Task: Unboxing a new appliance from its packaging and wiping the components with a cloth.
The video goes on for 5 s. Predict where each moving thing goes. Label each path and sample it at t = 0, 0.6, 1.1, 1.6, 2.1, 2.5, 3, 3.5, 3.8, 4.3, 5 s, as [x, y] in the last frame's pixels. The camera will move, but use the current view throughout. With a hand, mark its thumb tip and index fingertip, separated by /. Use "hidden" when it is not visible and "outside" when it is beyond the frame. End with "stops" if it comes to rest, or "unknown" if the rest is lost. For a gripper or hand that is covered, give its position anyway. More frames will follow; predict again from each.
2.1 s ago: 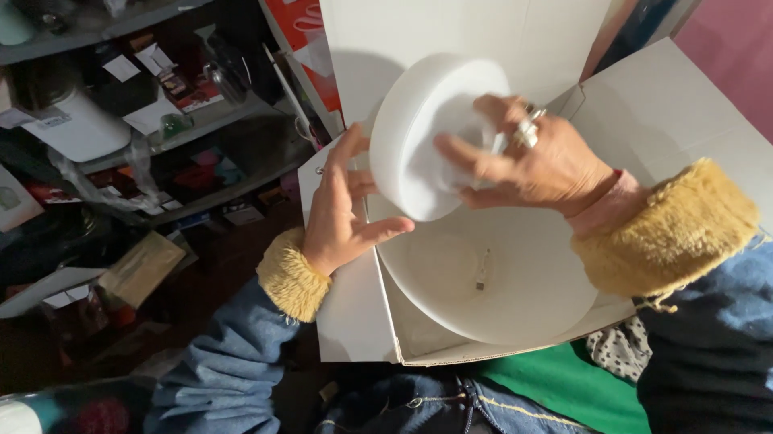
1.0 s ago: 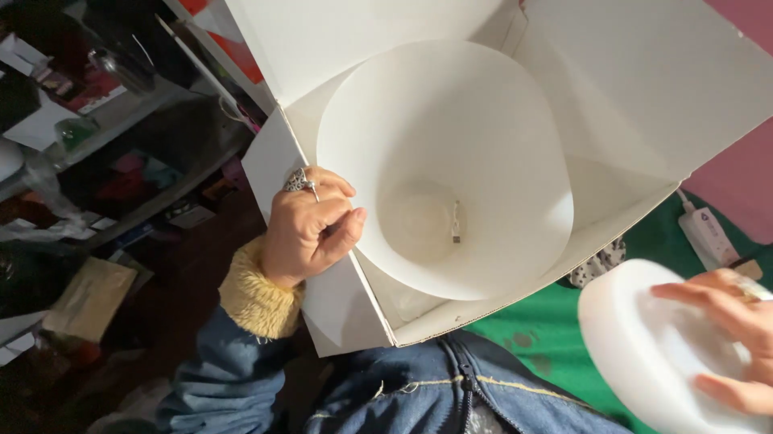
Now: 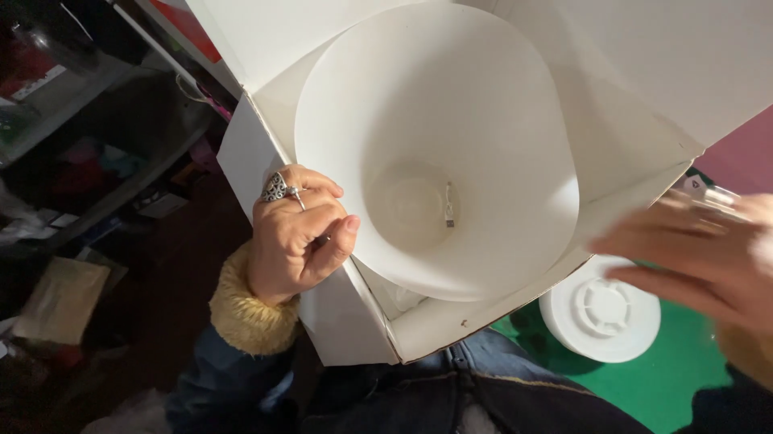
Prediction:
small white USB cable: [448, 206] [448, 206] [447, 224] [423, 126] [615, 308] hidden hidden hidden hidden hidden hidden
translucent white ice bucket: [436, 153] [436, 153] [436, 153] [436, 153] [436, 153] [436, 153] [436, 153] [440, 166] stops
red printed cardboard box: [459, 157] [437, 169] [434, 161] [451, 171] [462, 159] [467, 162] [466, 163] [459, 160] [453, 157] [444, 160] [451, 159]
left hand: [358, 217]/[334, 233] [350, 225]/[330, 239] [346, 221]/[329, 235] [353, 223]/[331, 240] [347, 220]/[329, 239] [348, 213]/[338, 232] [344, 211]/[337, 230] [344, 219]/[332, 236] stops
right hand: [616, 276]/[595, 240] [452, 188]/[446, 186] [446, 199]/[449, 201] [460, 127]/[458, 116] [653, 300]/[641, 286] [628, 266]/[622, 257] [641, 173]/[646, 138] [489, 27]/[502, 24] [501, 21]/[511, 26] [490, 10]/[497, 12] [490, 15]/[501, 21]

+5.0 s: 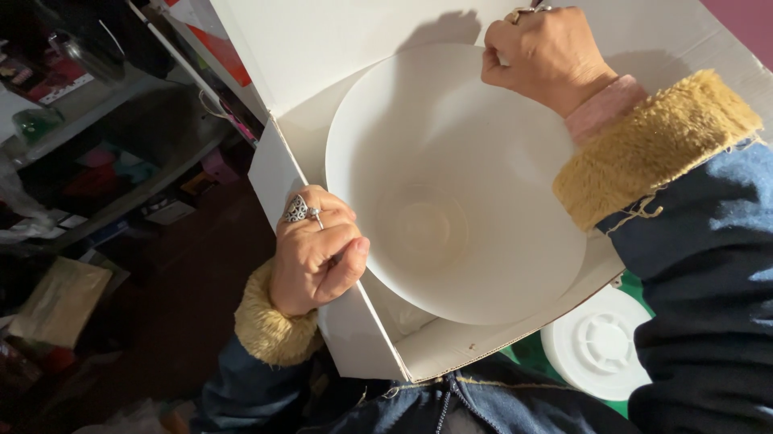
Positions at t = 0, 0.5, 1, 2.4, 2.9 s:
right hand: [501, 46]/[511, 51] [501, 47]/[508, 51] [501, 47]/[507, 47] [502, 46]/[512, 50] [517, 77]/[515, 61]

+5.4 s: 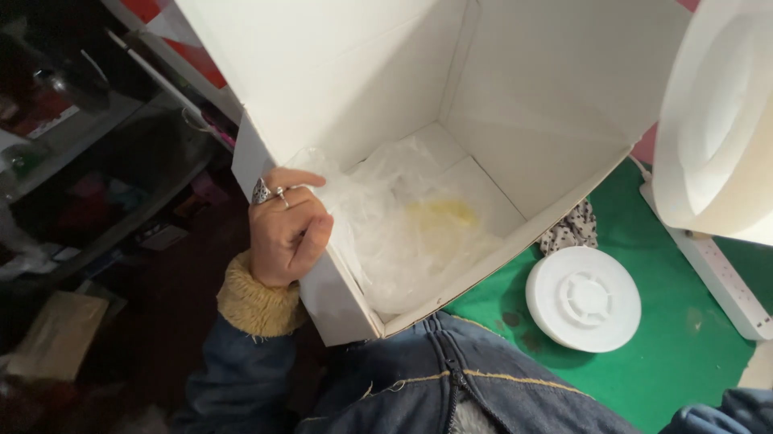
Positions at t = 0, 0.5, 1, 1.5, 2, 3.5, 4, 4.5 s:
translucent white ice bucket: hidden hidden hidden [612, 87] [624, 74] [576, 131] stops
red printed cardboard box: [435, 157] [427, 156] [389, 144] [308, 169] [325, 178] [373, 191] [349, 208] [322, 225]
left hand: [334, 214]/[322, 228] [323, 242]/[312, 246] [292, 241]/[288, 255] [271, 247]/[257, 254] [233, 283]/[213, 283] [266, 239]/[187, 153] [134, 237]/[72, 92] [149, 171]/[137, 113]

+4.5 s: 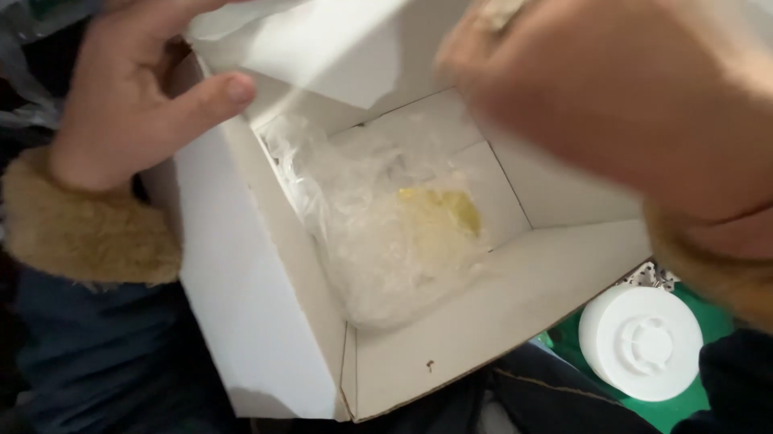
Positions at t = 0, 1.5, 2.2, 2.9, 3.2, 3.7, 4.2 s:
red printed cardboard box: [405, 205] [439, 220] [433, 220] [428, 205] [423, 170] [456, 143] [415, 148]
clear plastic bag: [374, 223] [402, 168] [428, 147] [445, 180] stops
left hand: [233, 90]/[236, 15] [230, 40]/[233, 37] [235, 51]/[232, 53] [260, 47]/[248, 0] [250, 28]/outside [247, 36]/outside [233, 24]/outside
right hand: [536, 48]/[502, 19] [389, 183]/[356, 184] [421, 217]/[419, 216] [419, 213]/[408, 185] [546, 134]/[526, 53] [725, 136]/outside [576, 244]/[592, 170]

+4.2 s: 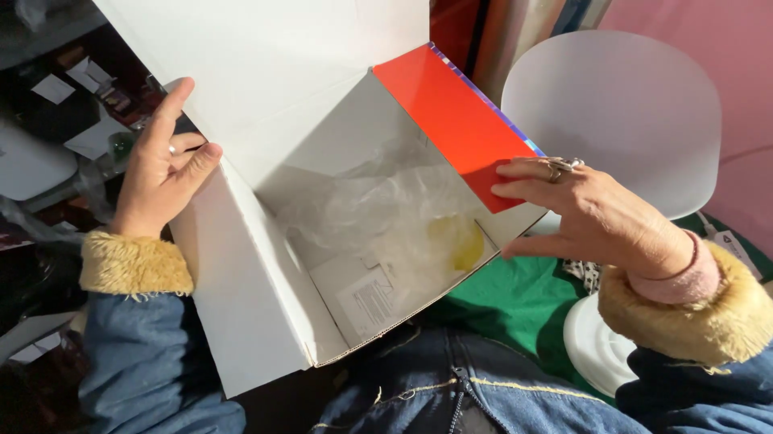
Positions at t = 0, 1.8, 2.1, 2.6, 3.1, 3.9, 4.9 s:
red printed cardboard box: [362, 205] [387, 213] [396, 215] [396, 204] [415, 184] [412, 197] [412, 195]
left hand: [218, 149]/[184, 84] [230, 228]/[201, 142] [283, 222]/[229, 141] [350, 219]/[342, 184] [274, 191]/[255, 178] [301, 250]/[258, 202] [360, 351]/[354, 297]

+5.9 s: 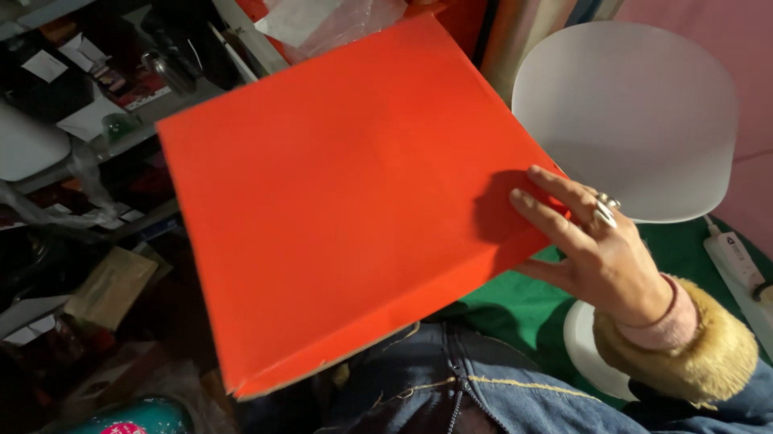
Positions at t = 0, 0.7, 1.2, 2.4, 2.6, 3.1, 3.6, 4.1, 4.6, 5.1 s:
red printed cardboard box: [356, 199] [207, 59] [213, 22] [259, 36] [261, 34] [256, 33] [261, 32] [311, 49] stops
left hand: [231, 262]/[180, 232] [160, 165]/[133, 112] [125, 73]/[120, 4] [201, 54]/[177, 17] [172, 72]/[174, 54] [176, 73]/[169, 44] [194, 127]/[209, 79] [406, 200]/[392, 182] [457, 253]/[447, 208] [444, 254]/[435, 206]
right hand: [517, 267]/[520, 194] [442, 90]/outside [418, 94]/outside [373, 115]/[386, 9] [383, 106]/[399, 7] [387, 113]/[400, 7] [418, 209]/[414, 110] [703, 334]/[702, 293] [619, 377]/[687, 314] [633, 395]/[696, 318]

